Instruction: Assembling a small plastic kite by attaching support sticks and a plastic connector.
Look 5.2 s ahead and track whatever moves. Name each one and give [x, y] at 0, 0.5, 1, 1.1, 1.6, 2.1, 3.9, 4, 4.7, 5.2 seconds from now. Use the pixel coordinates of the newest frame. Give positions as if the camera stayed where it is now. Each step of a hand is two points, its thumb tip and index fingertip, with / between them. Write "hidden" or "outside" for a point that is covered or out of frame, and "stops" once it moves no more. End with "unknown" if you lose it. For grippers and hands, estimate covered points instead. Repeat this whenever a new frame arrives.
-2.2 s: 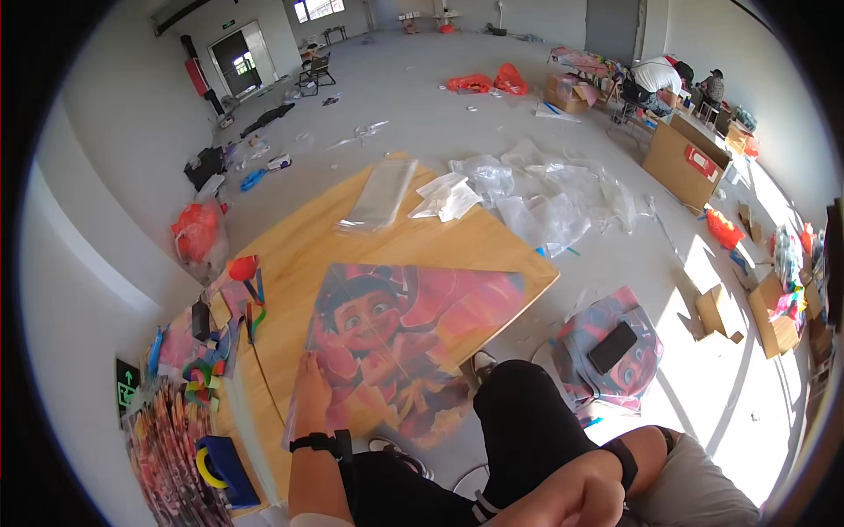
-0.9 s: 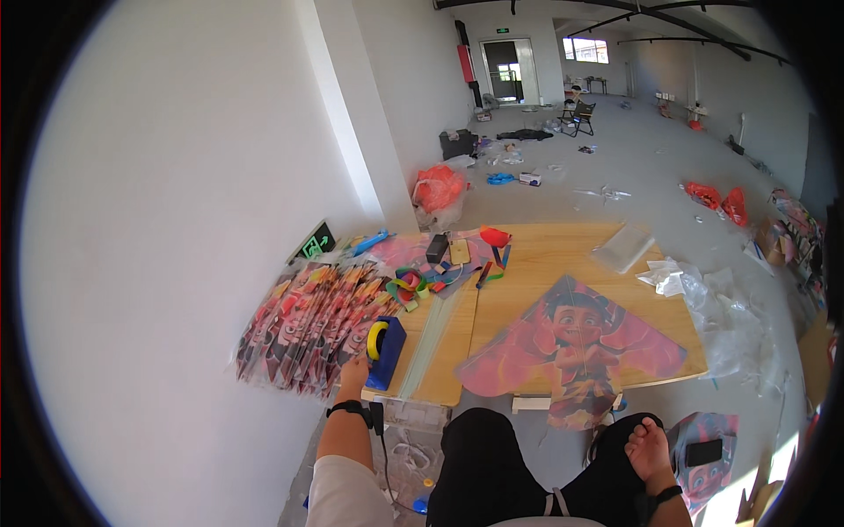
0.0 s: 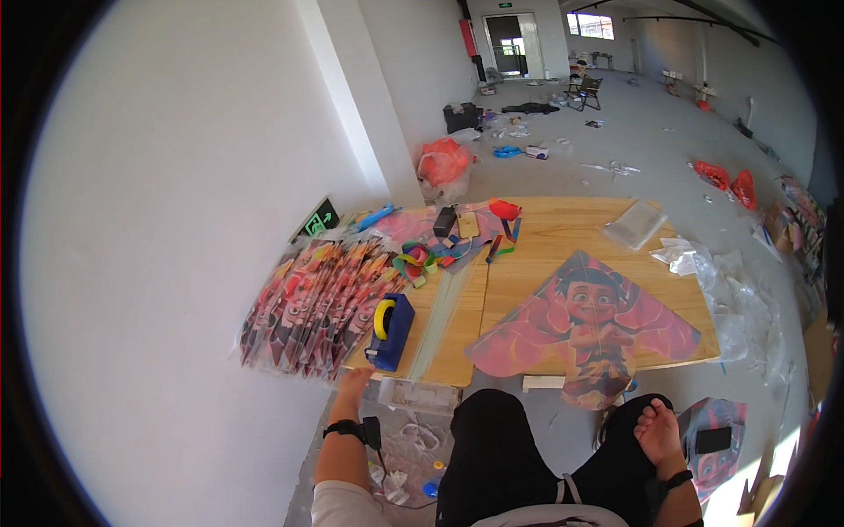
piece of clear tape: [361, 369] [346, 368] [497, 390] [541, 396] [585, 422] [584, 425] [540, 304] stops
left hand: [373, 367]/[373, 374] [369, 378]/[361, 377] [491, 436]/[500, 399] [528, 449]/[540, 406] [568, 455]/[586, 421] [575, 431]/[580, 418] [530, 298]/[527, 299] stops
right hand: [664, 406]/[658, 402] [666, 408]/[660, 405] [591, 423]/[589, 410] [574, 424]/[571, 403] [587, 435]/[591, 433] [588, 455]/[592, 449] [545, 309]/[548, 317] stops

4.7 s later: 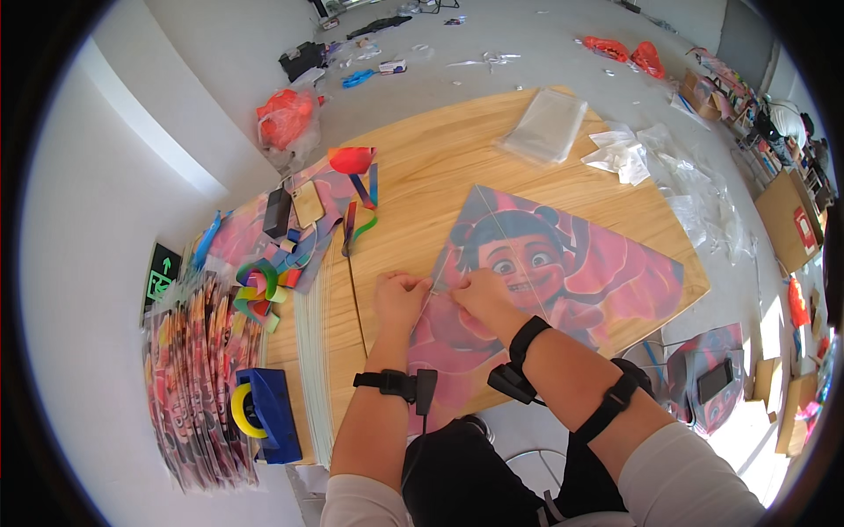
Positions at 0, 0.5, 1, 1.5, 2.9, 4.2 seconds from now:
pink cartoon kite sail: [530, 292] [530, 292] [535, 292] [527, 308] [490, 318] [489, 317]
left hand: [428, 283]/[419, 283] [431, 284]/[422, 284] [439, 309]/[451, 288] [395, 326]/[387, 322] [525, 378]/[505, 343] [319, 417]/[314, 416]
right hand: [456, 294]/[462, 300] [454, 297]/[463, 298] [460, 291]/[476, 298] [530, 408]/[528, 402] [624, 417]/[619, 414] unknown

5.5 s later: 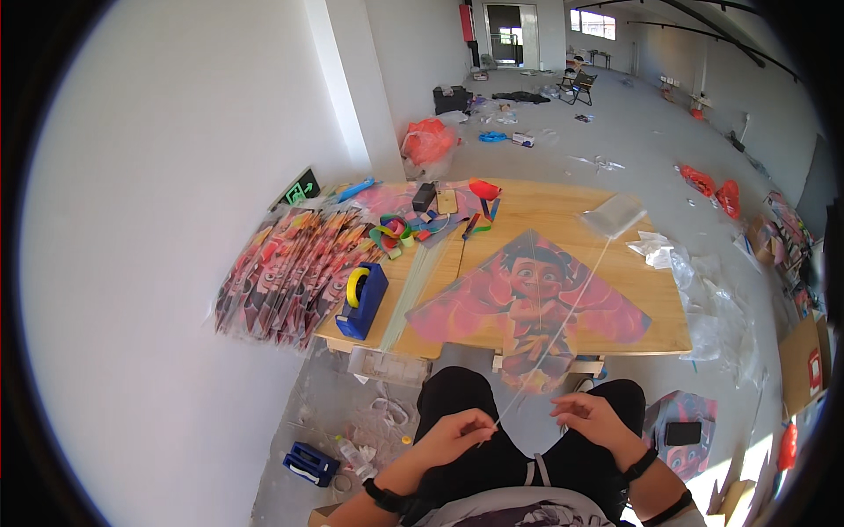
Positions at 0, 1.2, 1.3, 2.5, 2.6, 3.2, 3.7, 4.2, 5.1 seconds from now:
thin white support stick: [561, 329] [554, 317] stops
left hand: [489, 431]/[492, 428] [530, 336]/[528, 312] [529, 337]/[528, 312] [560, 341]/[563, 321] stops
right hand: [562, 417]/[556, 406] [548, 384]/[546, 384] [548, 385]/[545, 386] [554, 381]/[545, 386] [554, 381]/[544, 386] [552, 381]/[542, 387] [553, 380]/[543, 387] stops

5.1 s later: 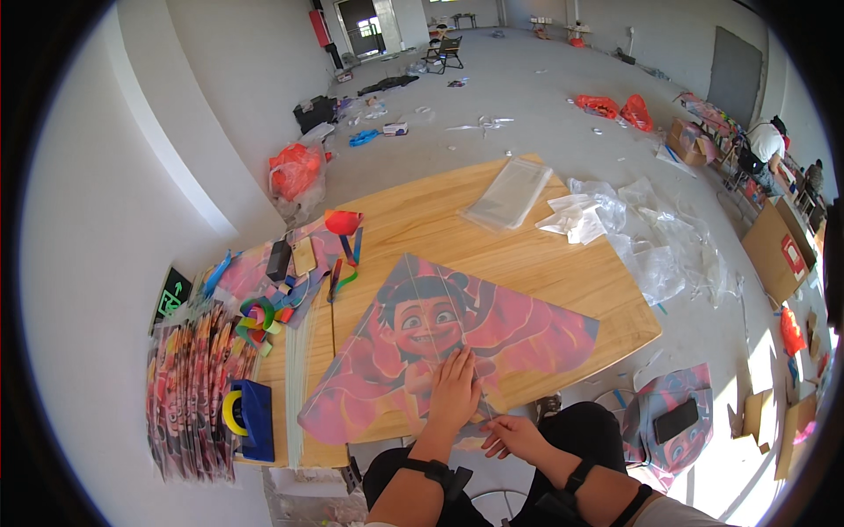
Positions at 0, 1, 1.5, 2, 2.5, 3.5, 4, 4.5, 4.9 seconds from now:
left hand: [479, 380]/[472, 355] [481, 380]/[471, 355] [483, 380]/[474, 353] [482, 380]/[472, 353] [473, 378]/[466, 353] [474, 376]/[466, 352] [472, 375]/[464, 350] [468, 370]/[461, 349] [370, 372]/[362, 355]

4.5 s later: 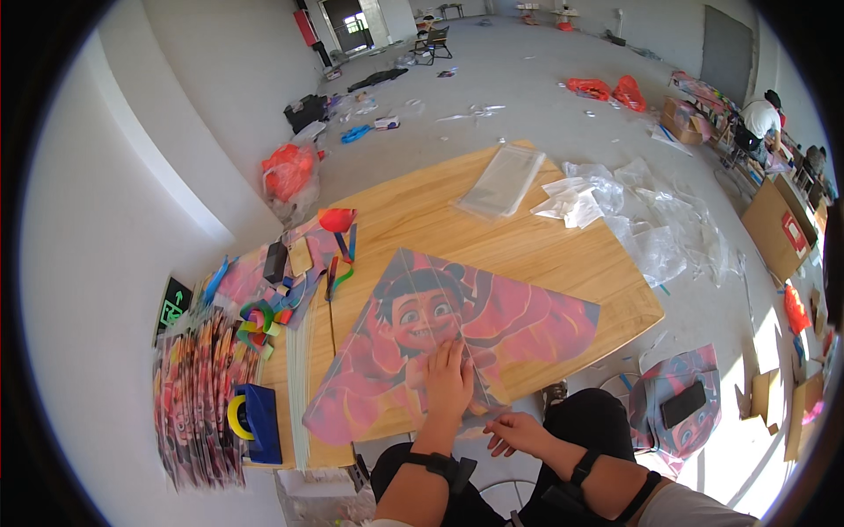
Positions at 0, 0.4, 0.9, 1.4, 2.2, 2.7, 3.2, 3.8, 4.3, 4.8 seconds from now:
piece of clear tape: hidden hidden hidden hidden hidden [272, 446] [265, 448] [345, 516] [448, 511] [486, 440]
left hand: [470, 361]/[461, 341] [371, 369]/[361, 352] [303, 480]/[296, 472] [249, 438]/[245, 429] [246, 424]/[257, 427] [274, 450]/[280, 455] [271, 454]/[268, 454] [340, 519]/[331, 513] [439, 515]/[431, 508] [471, 448]/[461, 444]

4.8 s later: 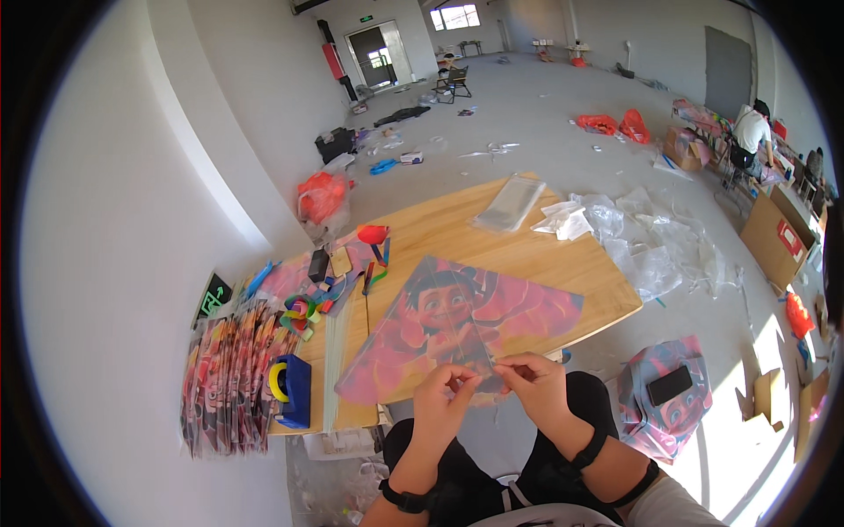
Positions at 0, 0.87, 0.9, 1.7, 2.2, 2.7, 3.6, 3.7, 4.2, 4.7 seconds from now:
thin white support stick: [479, 329] [479, 329] [479, 329] [479, 329] [479, 329] [479, 329] [479, 329] [479, 329] [475, 326] [465, 318]
piece of clear tape: [488, 373] [463, 314] [465, 311] [465, 306] [463, 309] [469, 307] hidden hidden hidden hidden
left hand: [477, 381]/[469, 377] [458, 315]/[448, 309] [456, 313]/[445, 305] [458, 308]/[447, 294] [458, 313]/[446, 297] [454, 313]/[446, 300] [474, 318]/[469, 303] [474, 319]/[468, 302] [474, 319]/[466, 301] [445, 308]/[447, 295]
right hand: [498, 370]/[500, 365] [476, 309]/[478, 308] [475, 307]/[476, 307] [473, 305]/[479, 305] [470, 308]/[477, 307] [484, 302]/[489, 296] [555, 399]/[555, 397] [555, 399]/[556, 396] [570, 397]/[571, 397] [563, 394]/[565, 394]

